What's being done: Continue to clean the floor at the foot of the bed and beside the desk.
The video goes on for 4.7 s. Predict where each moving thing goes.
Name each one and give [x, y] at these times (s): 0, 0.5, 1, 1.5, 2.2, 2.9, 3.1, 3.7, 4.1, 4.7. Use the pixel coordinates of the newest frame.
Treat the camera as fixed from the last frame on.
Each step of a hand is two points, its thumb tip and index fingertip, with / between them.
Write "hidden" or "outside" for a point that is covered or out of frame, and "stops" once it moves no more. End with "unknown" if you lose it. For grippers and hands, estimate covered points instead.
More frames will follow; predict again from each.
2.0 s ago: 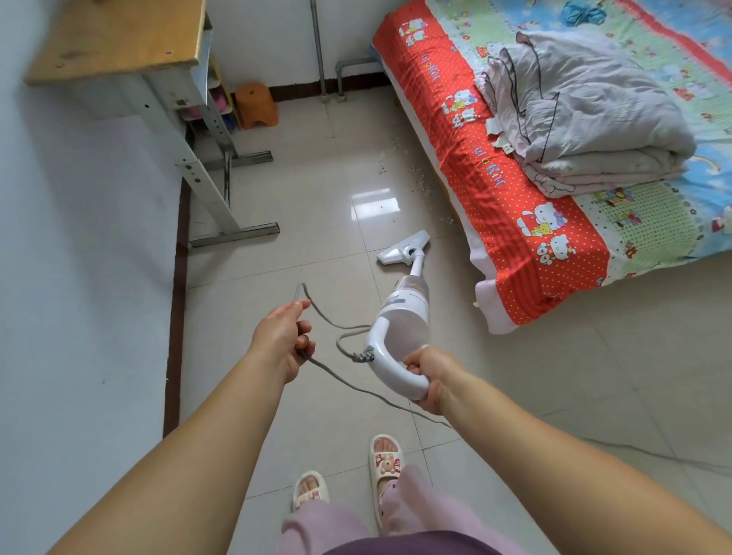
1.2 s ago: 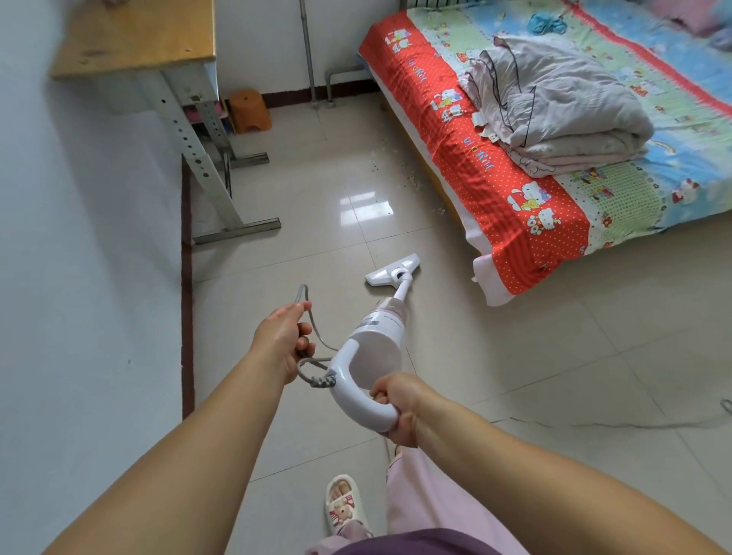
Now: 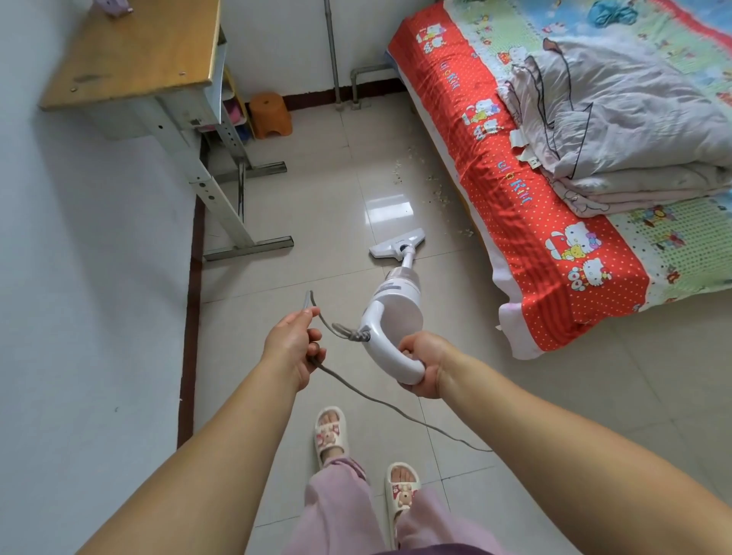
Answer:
white stick vacuum cleaner: [396, 304] [350, 230] [313, 183] [306, 169] [360, 188] [391, 197] [399, 198] [404, 182] [403, 174] [369, 138]
grey power cord: [318, 364] [285, 273] [260, 241] [264, 221] [295, 217] [305, 217] [304, 219] [322, 212] [325, 206] [311, 155]
left hand: [305, 311]/[321, 309] [279, 236]/[290, 232] [255, 203]/[266, 202] [272, 185]/[278, 188] [294, 182]/[303, 180] [300, 179]/[310, 179] [299, 180]/[309, 180] [315, 173]/[326, 173] [317, 167]/[328, 168] [308, 122]/[317, 121]
right hand: [401, 359]/[398, 349] [347, 277]/[347, 267] [294, 214]/[294, 206] [273, 197]/[276, 188] [338, 222]/[338, 211] [384, 232]/[381, 227] [396, 230]/[394, 227] [400, 218]/[397, 211] [399, 209]/[397, 203] [359, 170]/[360, 161]

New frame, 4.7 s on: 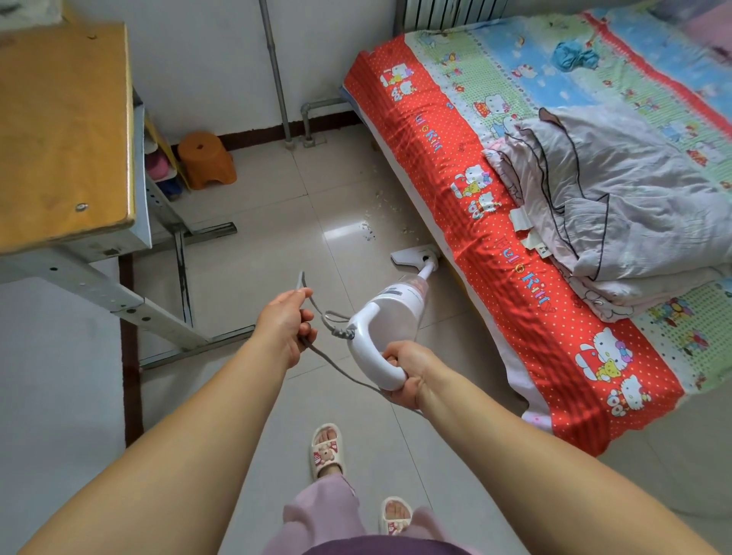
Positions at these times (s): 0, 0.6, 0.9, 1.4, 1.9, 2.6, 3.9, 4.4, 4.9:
white stick vacuum cleaner: [393, 314] [351, 275] [347, 270] [344, 236] [364, 206] [386, 232] [411, 235] [398, 284] [350, 265]
grey power cord: [311, 346] [286, 293] [276, 296] [258, 289] [272, 281] [298, 281] [301, 278] [303, 285] [281, 295]
left hand: [300, 294]/[313, 289] [277, 250]/[290, 248] [267, 253]/[281, 250] [244, 243]/[258, 240] [256, 237]/[269, 233] [284, 239]/[295, 235] [285, 234]/[296, 230] [293, 239]/[305, 236] [268, 251]/[281, 246]
right hand: [384, 363]/[387, 354] [343, 331]/[346, 322] [337, 327]/[333, 320] [325, 277]/[333, 270] [345, 237]/[353, 230] [371, 282]/[379, 276] [429, 282]/[425, 277] [415, 341]/[410, 334] [356, 318]/[353, 313]

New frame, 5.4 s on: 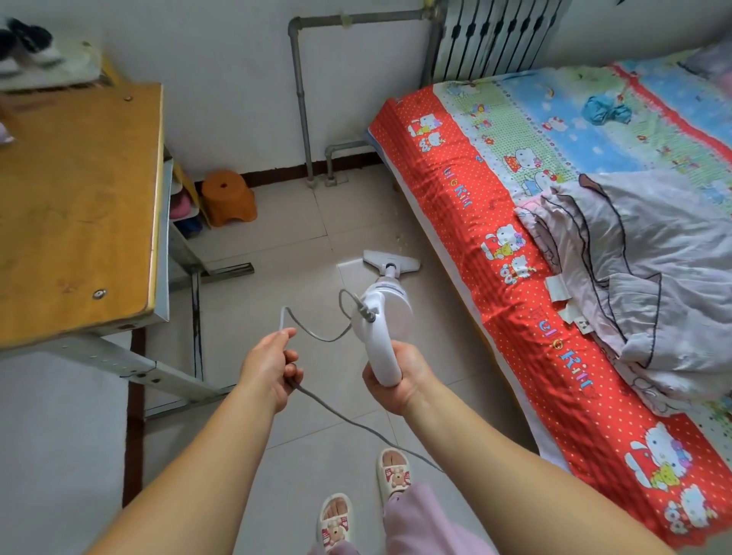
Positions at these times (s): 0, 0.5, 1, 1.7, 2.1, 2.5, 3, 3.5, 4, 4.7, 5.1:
white stick vacuum cleaner: [384, 311] [414, 272] [431, 268] [427, 269] [404, 255] [378, 232] [356, 202] [356, 166] [372, 131] [369, 154] [370, 164]
grey power cord: [296, 386] [311, 375] [333, 366] [351, 326] [338, 275] [313, 248] [294, 229] [301, 217] [315, 205] stops
left hand: [282, 335]/[294, 328] [297, 327]/[308, 321] [316, 317]/[326, 312] [335, 282]/[343, 277] [326, 234]/[335, 231] [306, 214]/[314, 211] [288, 194]/[296, 192] [295, 184]/[303, 183] [304, 173]/[310, 171] [307, 176]/[314, 173] [310, 177]/[316, 174]
right hand: [372, 356]/[384, 353] [400, 301]/[414, 299] [424, 307]/[434, 299] [428, 309]/[432, 300] [414, 302]/[413, 297] [387, 271]/[386, 276] [361, 237]/[357, 238] [347, 199]/[351, 192] [362, 155]/[372, 149] [358, 188]/[368, 180] [366, 204]/[370, 195]

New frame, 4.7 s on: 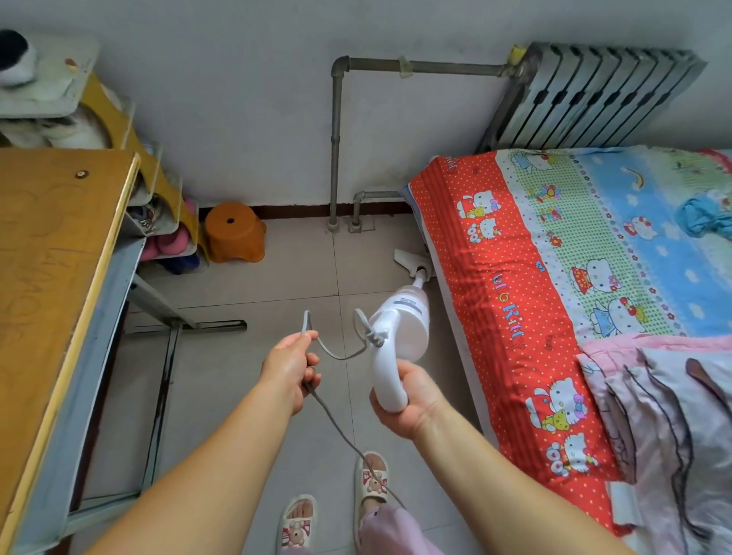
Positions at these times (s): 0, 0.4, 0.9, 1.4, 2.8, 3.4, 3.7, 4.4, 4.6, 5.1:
white stick vacuum cleaner: [401, 323] [400, 333] [397, 319] [402, 313] [298, 422] [408, 543] outside outside outside outside
grey power cord: [310, 389] [312, 388] [316, 380] [305, 388] [233, 472] [340, 554] outside outside outside outside
left hand: [305, 337]/[317, 331] [310, 337]/[320, 332] [314, 331]/[324, 325] [301, 335]/[311, 330] [232, 410]/[247, 402] [346, 479]/[360, 475] [393, 525]/[405, 522] [395, 553]/[402, 544] [386, 548]/[394, 553] outside
right hand: [376, 371]/[392, 372] [383, 398]/[391, 391] [400, 377]/[402, 369] [407, 357]/[408, 353] [298, 490]/[308, 490] outside outside outside outside outside

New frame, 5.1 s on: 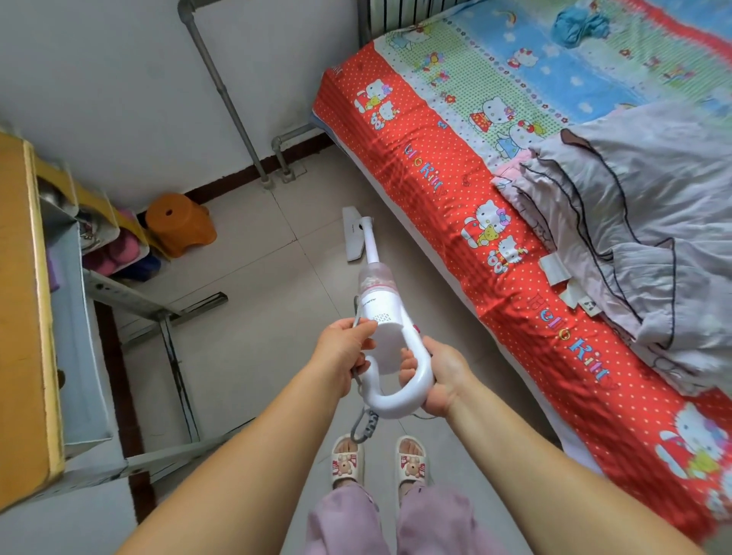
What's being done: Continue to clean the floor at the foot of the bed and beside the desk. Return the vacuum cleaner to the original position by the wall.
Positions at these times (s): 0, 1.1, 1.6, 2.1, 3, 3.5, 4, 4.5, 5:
white stick vacuum cleaner: [381, 311] [378, 324] [379, 327] [384, 325] [430, 311] [443, 323] [431, 332] [376, 350] [441, 394]
grey power cord: [358, 378] [353, 333] [351, 336] [357, 336] [381, 321] [436, 278] [371, 290] [392, 368] [274, 351]
left hand: [374, 323]/[375, 325] [396, 344]/[387, 361] [390, 349]/[385, 364] [399, 336]/[396, 364] [356, 246]/[374, 242] [382, 179]/[394, 182] [306, 222]/[317, 233] [411, 369]/[403, 385] [217, 296]/[222, 308]
right hand: [410, 333]/[400, 345] [374, 386]/[368, 382] [374, 391]/[366, 384] [380, 387]/[374, 382] [446, 336]/[431, 318] [425, 380]/[416, 346] [438, 336]/[444, 343] [375, 310]/[382, 341] [526, 377]/[532, 361]

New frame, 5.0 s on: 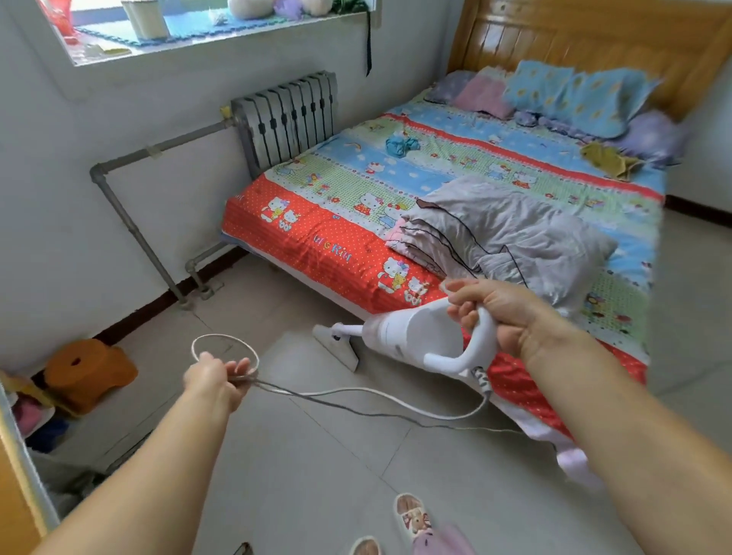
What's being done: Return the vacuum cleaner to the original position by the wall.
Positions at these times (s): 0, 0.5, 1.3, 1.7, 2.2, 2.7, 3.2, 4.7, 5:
white stick vacuum cleaner: [409, 334] [520, 380] outside outside outside outside outside outside outside
grey power cord: [274, 388] [378, 378] outside outside outside outside outside outside outside
left hand: [214, 358]/[225, 360] [381, 329]/[385, 345] [608, 517]/[628, 529] outside outside outside outside outside outside
right hand: [448, 302]/[445, 287] [588, 337]/[587, 320] outside outside unknown

